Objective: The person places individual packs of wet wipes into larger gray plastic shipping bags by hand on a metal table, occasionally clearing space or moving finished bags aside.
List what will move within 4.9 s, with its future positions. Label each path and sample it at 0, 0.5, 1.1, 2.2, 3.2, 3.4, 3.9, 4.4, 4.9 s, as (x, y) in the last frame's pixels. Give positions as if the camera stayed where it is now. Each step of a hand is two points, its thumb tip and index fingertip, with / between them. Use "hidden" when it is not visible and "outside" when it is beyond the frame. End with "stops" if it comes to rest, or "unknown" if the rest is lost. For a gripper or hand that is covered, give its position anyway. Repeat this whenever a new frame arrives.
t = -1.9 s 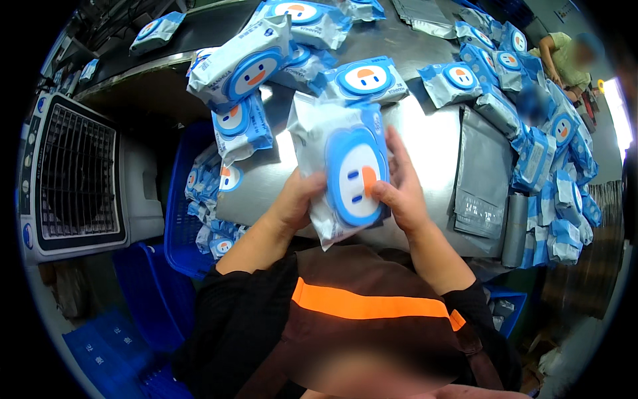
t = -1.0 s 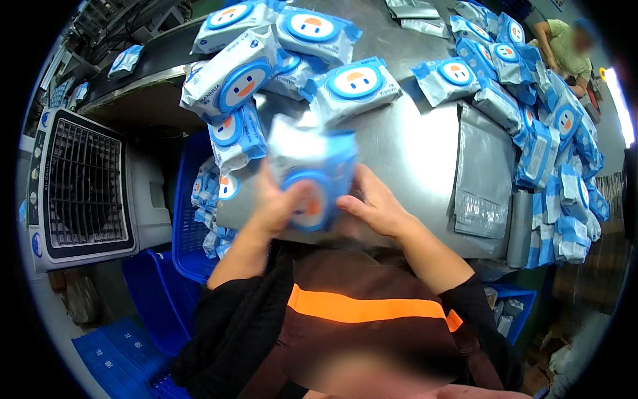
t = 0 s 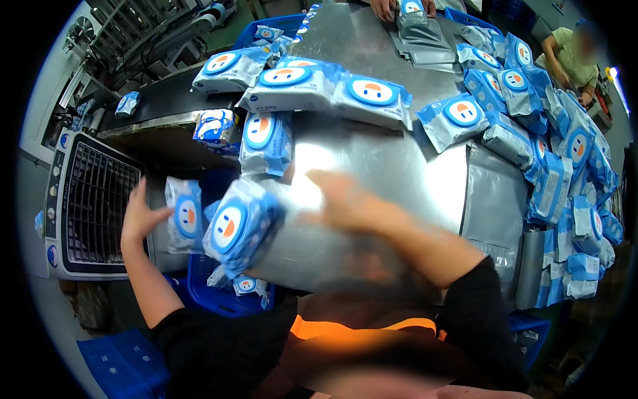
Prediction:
blue and white wipes pack: (372, 100) (365, 116) (217, 260) hidden hidden hidden hidden hidden hidden
blue and white wipes pack: (291, 87) (321, 110) (203, 263) hidden hidden hidden hidden hidden hidden
blue and white wipes pack: (229, 70) (229, 70) (229, 70) (315, 118) hidden hidden hidden hidden hidden
blue and white wipes pack: (454, 122) (454, 122) (454, 122) (454, 122) (454, 122) (454, 122) (454, 122) (454, 122) (461, 136)
gray plastic shipping bag: (495, 209) (495, 209) (495, 209) (495, 209) (487, 215) (488, 219) (492, 229) (492, 231) (497, 220)
left hand: (171, 205)/(150, 170) (338, 85)/(321, 73) (214, 225)/(224, 196) (332, 110)/(335, 100) (434, 183)/(434, 166) (481, 183)/(483, 162) (500, 219)/(482, 229) (486, 244)/(490, 229) (476, 243)/(487, 220)
right hand: (309, 216)/(296, 170) (379, 150)/(383, 104) (275, 269)/(246, 238) outside (510, 206)/(535, 196) (507, 202)/(532, 192) (523, 235)/(525, 229) (512, 225)/(525, 216) (450, 133)/(477, 120)

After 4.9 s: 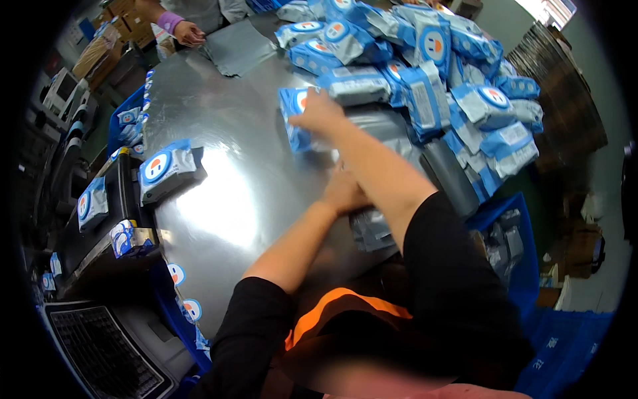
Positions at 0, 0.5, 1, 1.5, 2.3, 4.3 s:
blue and white wipes pack: (302, 118) (415, 178) (409, 215) (418, 213) (421, 204) hidden
gray plastic shipping bag: (384, 160) (372, 174) (376, 155) (381, 148) (380, 151) (373, 172)
left hand: (376, 193)/(374, 167) (384, 215)/(382, 205) (378, 192)/(377, 187) (394, 200)/(395, 177) (393, 211)/(389, 173) (343, 211)/(364, 195)
right hand: (290, 123)/(312, 91) (418, 193)/(429, 155) (430, 243)/(418, 214) (414, 212)/(424, 183) (418, 187)/(432, 155) (453, 228)/(459, 211)

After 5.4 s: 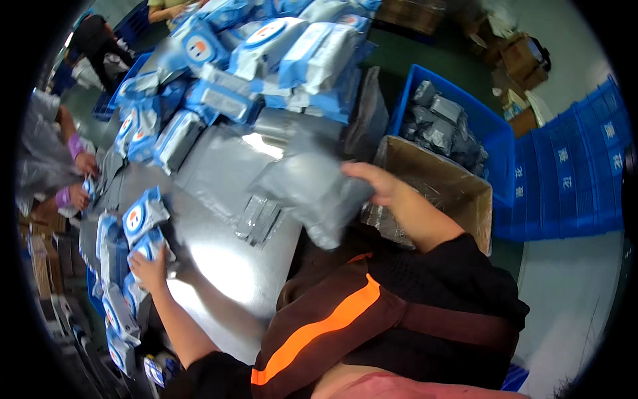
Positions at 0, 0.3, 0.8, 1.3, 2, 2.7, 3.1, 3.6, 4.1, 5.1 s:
gray plastic shipping bag: (311, 190) (438, 113) hidden hidden hidden hidden hidden hidden hidden hidden
blue and white wipes pack: (151, 250) (183, 261) (217, 269) (200, 217) (250, 204) (187, 226) (205, 246) hidden hidden hidden
gray plastic shipping bag: (227, 180) (227, 180) (227, 180) (227, 180) (215, 172) (213, 164) (216, 181) (210, 186) (231, 195) (231, 202)
left hand: (163, 246)/(133, 247) (204, 271)/(170, 257) (269, 283)/(219, 275) (232, 229)/(224, 220) (235, 191)/(233, 189) (250, 197)/(235, 186) (258, 221)/(247, 212) (253, 225)/(246, 218) (242, 229)/(249, 241) (244, 246)/(243, 224)
right hand: (350, 164)/(335, 171) (449, 123)/(455, 120) (253, 285)/(223, 240) (275, 204)/(248, 157) (306, 197)/(275, 176) (268, 181)/(261, 135) (265, 213)/(248, 169) (242, 168)/(232, 144) (283, 187)/(296, 180) (344, 174)/(331, 160)

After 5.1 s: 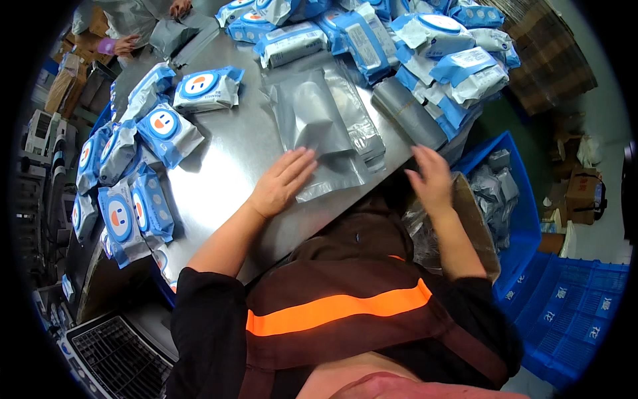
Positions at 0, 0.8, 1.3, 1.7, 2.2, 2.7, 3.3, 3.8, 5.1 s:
gray plastic shipping bag: (315, 132) (320, 129) (510, 184) hidden hidden hidden hidden hidden hidden
blue and white wipes pack: (169, 135) (169, 135) (178, 139) (344, 104) (359, 123) (364, 150) (373, 134) (337, 150) hidden
gray plastic shipping bag: (357, 115) (357, 115) (357, 115) (357, 115) (308, 106) (317, 98) (316, 84) (315, 107) (323, 146)
left hand: (293, 178)/(311, 158) (291, 143)/(289, 135) (185, 149)/(162, 138) (341, 169)/(302, 113) (325, 142)/(323, 136) (318, 132)/(318, 127) (334, 149)/(325, 124) (333, 173)/(334, 162) (305, 194)/(310, 213)
right hand: (416, 177)/(416, 159) (340, 130)/(340, 124) (511, 199)/(519, 199) (337, 125)/(361, 86) (373, 149)/(371, 108) (369, 174)/(367, 140) (366, 131)/(382, 100) (354, 145)/(352, 97) (434, 218)/(432, 219)

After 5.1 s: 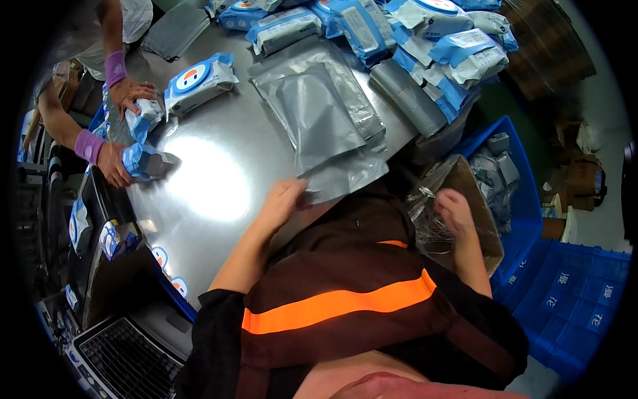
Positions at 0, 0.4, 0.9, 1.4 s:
gray plastic shipping bag: (321, 130) (309, 136) (308, 121) (309, 133)
left hand: (304, 179)/(309, 199) (274, 179)/(284, 158) (281, 137)/(282, 124) (281, 144)/(287, 136)
right hand: (436, 201)/(434, 203) (407, 176)/(412, 153) (338, 135)/(341, 138) (341, 119)/(328, 124)

